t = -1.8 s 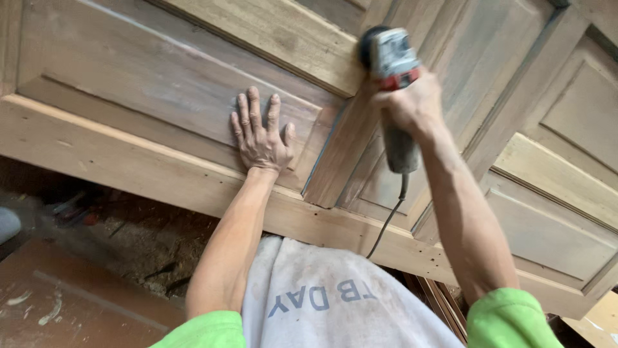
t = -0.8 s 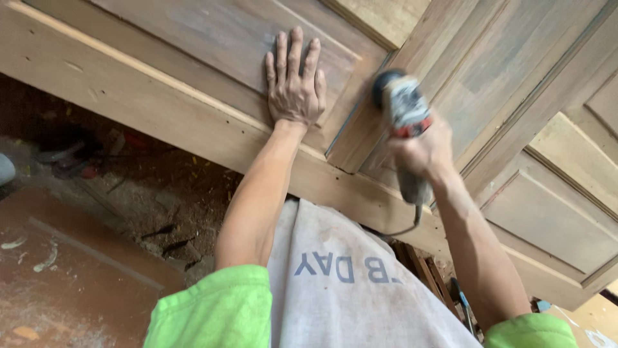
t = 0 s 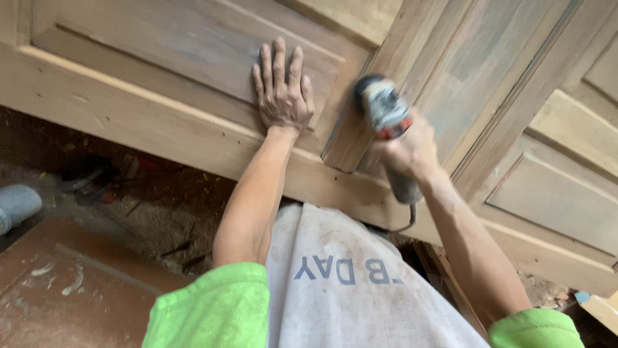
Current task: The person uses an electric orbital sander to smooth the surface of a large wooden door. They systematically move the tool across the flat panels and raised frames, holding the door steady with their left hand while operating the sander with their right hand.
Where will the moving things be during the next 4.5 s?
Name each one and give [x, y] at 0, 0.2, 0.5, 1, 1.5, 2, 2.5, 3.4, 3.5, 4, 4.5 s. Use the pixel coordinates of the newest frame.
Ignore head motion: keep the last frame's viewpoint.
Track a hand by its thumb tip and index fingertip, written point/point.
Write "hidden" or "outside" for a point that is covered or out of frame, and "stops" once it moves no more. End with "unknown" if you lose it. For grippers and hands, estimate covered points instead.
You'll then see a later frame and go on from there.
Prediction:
gray and red corded sander: [393, 133] [383, 148] [376, 150] [370, 171] [359, 186] [364, 190] [380, 168] [382, 170] [416, 136] [420, 113] [424, 69]
left hand: [304, 77]/[297, 47] [304, 77]/[297, 46] [304, 78]/[297, 47] [302, 77]/[296, 47] [303, 76]/[297, 47] [303, 79]/[297, 49] [302, 81]/[297, 53] [305, 74]/[299, 46] [307, 77]/[299, 49] [328, 75]/[312, 33] [345, 67]/[327, 20]
right hand: [377, 147]/[394, 118] [371, 158]/[388, 124] [365, 164]/[385, 137] [360, 186]/[378, 157] [356, 197]/[372, 161] [359, 201]/[374, 166] [362, 187]/[380, 162] [366, 183]/[385, 148] [398, 151]/[412, 132] [401, 124]/[416, 102] [407, 80]/[430, 59]

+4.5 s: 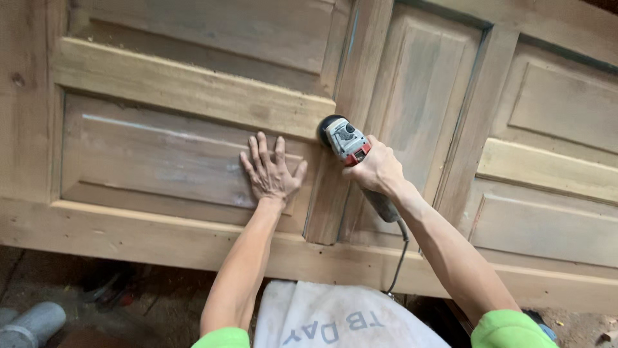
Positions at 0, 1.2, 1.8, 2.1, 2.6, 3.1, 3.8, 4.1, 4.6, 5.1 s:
gray and red corded sander: [359, 159] [370, 102] [393, 8] [402, 8] [386, 12] [379, 64] [385, 85] [386, 84] outside [400, 42]
left hand: [302, 163]/[278, 135] [307, 165]/[300, 133] stops
right hand: [347, 170]/[362, 148] [359, 117]/[374, 98] [377, 21]/[387, 10] [384, 19]/[391, 11] [372, 18]/[380, 2] [367, 64]/[375, 42] [365, 107]/[378, 86] [371, 95]/[386, 79] [398, 9]/[408, 1] [385, 57]/[394, 42]

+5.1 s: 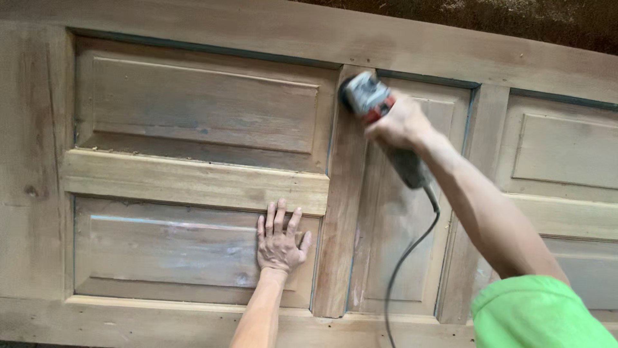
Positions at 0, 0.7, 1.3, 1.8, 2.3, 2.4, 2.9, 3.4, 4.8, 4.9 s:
gray and red corded sander: [381, 116] [369, 153] [389, 96] [381, 230] [398, 106] [396, 89] [380, 105] [369, 193] [357, 319] [357, 326]
left hand: [308, 233]/[298, 207] [309, 233]/[298, 207] [309, 235]/[299, 209] [309, 233]/[298, 208] [309, 232]/[300, 207] [309, 231]/[300, 205] [309, 230]/[299, 205] [307, 234]/[298, 209] [310, 245]/[312, 233] [337, 306]/[333, 291]
right hand: [369, 133]/[377, 114] [363, 169]/[373, 148] [377, 111]/[381, 95] [377, 247]/[383, 217] [387, 123]/[393, 106] [387, 107]/[393, 95] [369, 120]/[376, 103] [364, 208]/[374, 184] [354, 338]/[363, 305] [355, 347]/[364, 313]

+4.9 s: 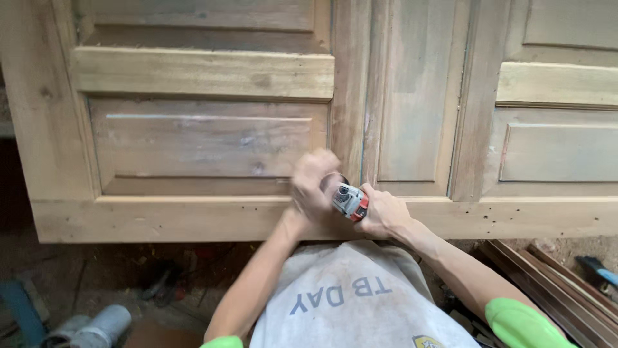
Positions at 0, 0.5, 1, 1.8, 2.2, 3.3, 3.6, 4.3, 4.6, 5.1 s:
gray and red corded sander: [360, 209] [362, 196] [366, 142] [358, 157] [362, 227] outside outside [381, 48] [374, 165] [412, 236]
left hand: [336, 175]/[333, 164] [363, 179]/[362, 173] [367, 116]/[366, 118] [362, 132]/[358, 130] [365, 211]/[363, 205] outside outside [382, 20]/[383, 18] [377, 143]/[376, 143] [389, 223]/[385, 206]
right hand: [359, 226]/[367, 198] [360, 207]/[372, 195] [375, 159]/[385, 143] [358, 176]/[354, 155] [362, 237]/[373, 225] outside outside [379, 62]/[380, 44] [372, 174]/[376, 154] [399, 249]/[401, 228]

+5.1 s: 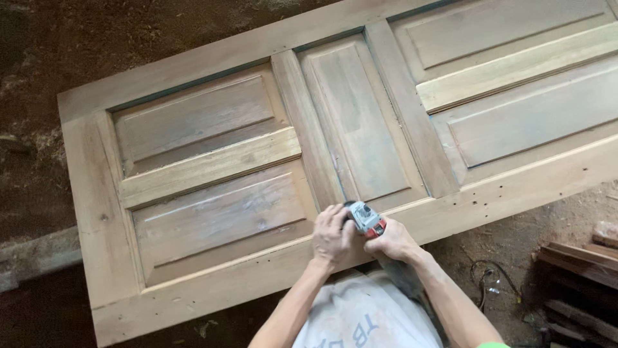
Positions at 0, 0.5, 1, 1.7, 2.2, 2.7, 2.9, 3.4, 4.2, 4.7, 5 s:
gray and red corded sander: [377, 231] [348, 197] [240, 170] [236, 174] [299, 159] [191, 178] [151, 186] [226, 157] [202, 145] [132, 166] [122, 170]
left hand: [351, 223]/[344, 209] [316, 229]/[308, 218] [208, 205]/[202, 195] [235, 163]/[238, 147] [306, 146]/[309, 130] [185, 167]/[181, 150] [134, 192]/[129, 181] [168, 213]/[153, 198] [173, 207]/[153, 195] stops
right hand: [368, 246]/[369, 229] [336, 205]/[341, 194] [225, 179]/[245, 165] [235, 170]/[248, 160] [296, 159]/[298, 144] [188, 180]/[205, 169] [139, 194]/[164, 179] [211, 162]/[232, 151] [191, 154]/[199, 146] [124, 177]/[131, 166] [115, 180]/[122, 167]

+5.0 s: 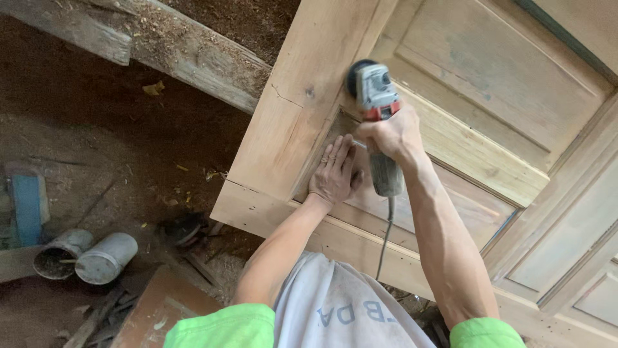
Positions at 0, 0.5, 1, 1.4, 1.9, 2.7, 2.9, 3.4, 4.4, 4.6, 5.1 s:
gray and red corded sander: [381, 118] [381, 119] [382, 127] [444, 179] [472, 196] [531, 224] [554, 242] [545, 240] [385, 166] [381, 169] [379, 155]
left hand: [359, 168]/[351, 141] [361, 167]/[354, 141] [360, 171]/[355, 143] [365, 172]/[359, 145] [368, 175]/[364, 149] [371, 183]/[365, 156] [373, 185]/[367, 158] [374, 184]/[369, 157] [398, 186]/[395, 156] [397, 186]/[394, 149] [394, 171]/[388, 135]
right hand: [367, 125]/[378, 106] [359, 129]/[372, 113] [362, 138]/[380, 116] [426, 182]/[439, 171] [457, 198]/[469, 192] [518, 220]/[527, 217] [541, 236]/[547, 234] [534, 235]/[540, 232] [372, 157]/[391, 147] [373, 160]/[379, 147] [372, 148]/[378, 129]

